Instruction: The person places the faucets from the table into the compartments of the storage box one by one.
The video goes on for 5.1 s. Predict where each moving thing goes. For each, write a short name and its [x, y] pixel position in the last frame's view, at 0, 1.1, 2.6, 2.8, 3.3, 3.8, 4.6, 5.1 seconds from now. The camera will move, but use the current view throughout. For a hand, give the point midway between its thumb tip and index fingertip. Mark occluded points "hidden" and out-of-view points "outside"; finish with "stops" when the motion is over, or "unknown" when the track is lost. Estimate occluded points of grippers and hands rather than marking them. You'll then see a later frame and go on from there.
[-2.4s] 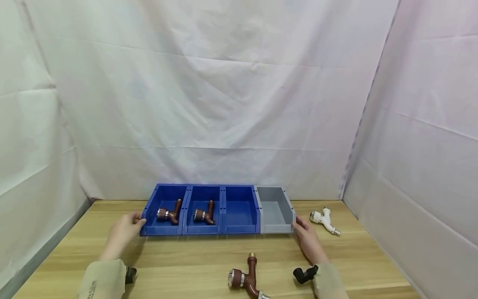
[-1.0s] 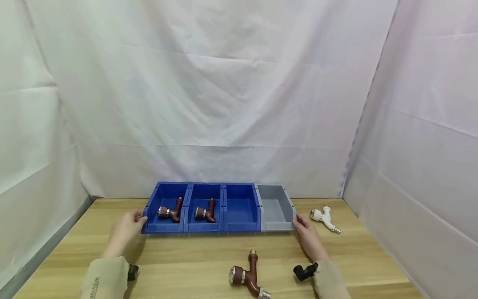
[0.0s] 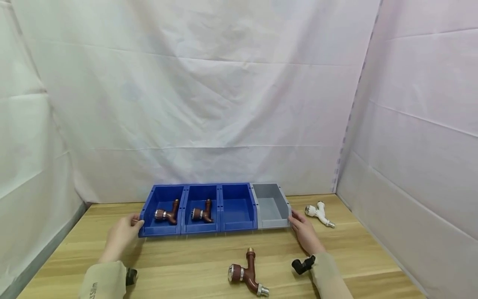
right hand: [290, 214] [292, 208] [257, 234] [250, 243] [245, 268] [245, 278] [244, 283] [246, 284]

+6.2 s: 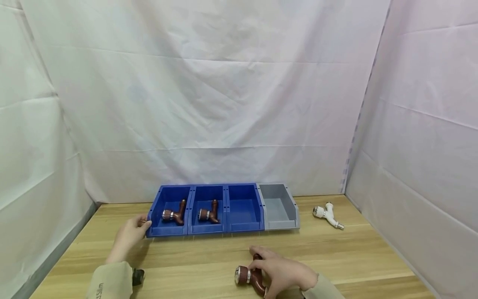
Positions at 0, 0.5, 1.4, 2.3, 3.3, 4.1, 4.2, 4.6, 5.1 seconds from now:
brown faucet with chrome knob: [254, 277] [254, 276] [254, 275] [254, 272] [255, 268] [256, 266] stops
right hand: [255, 289] [256, 288] [256, 286] [256, 286] [257, 283] [257, 281] stops

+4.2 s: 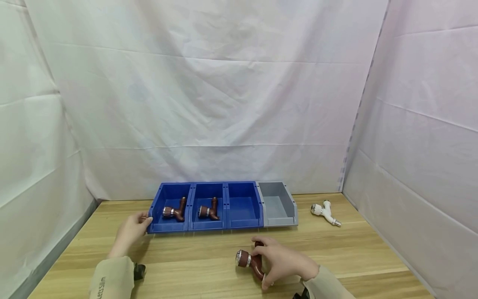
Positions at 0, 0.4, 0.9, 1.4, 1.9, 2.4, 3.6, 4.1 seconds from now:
brown faucet with chrome knob: [255, 262] [255, 261] [255, 258] [255, 257] [255, 256] [255, 253] [254, 248] [253, 246]
right hand: [257, 275] [257, 275] [256, 272] [255, 271] [255, 270] [256, 267] [254, 261] [252, 258]

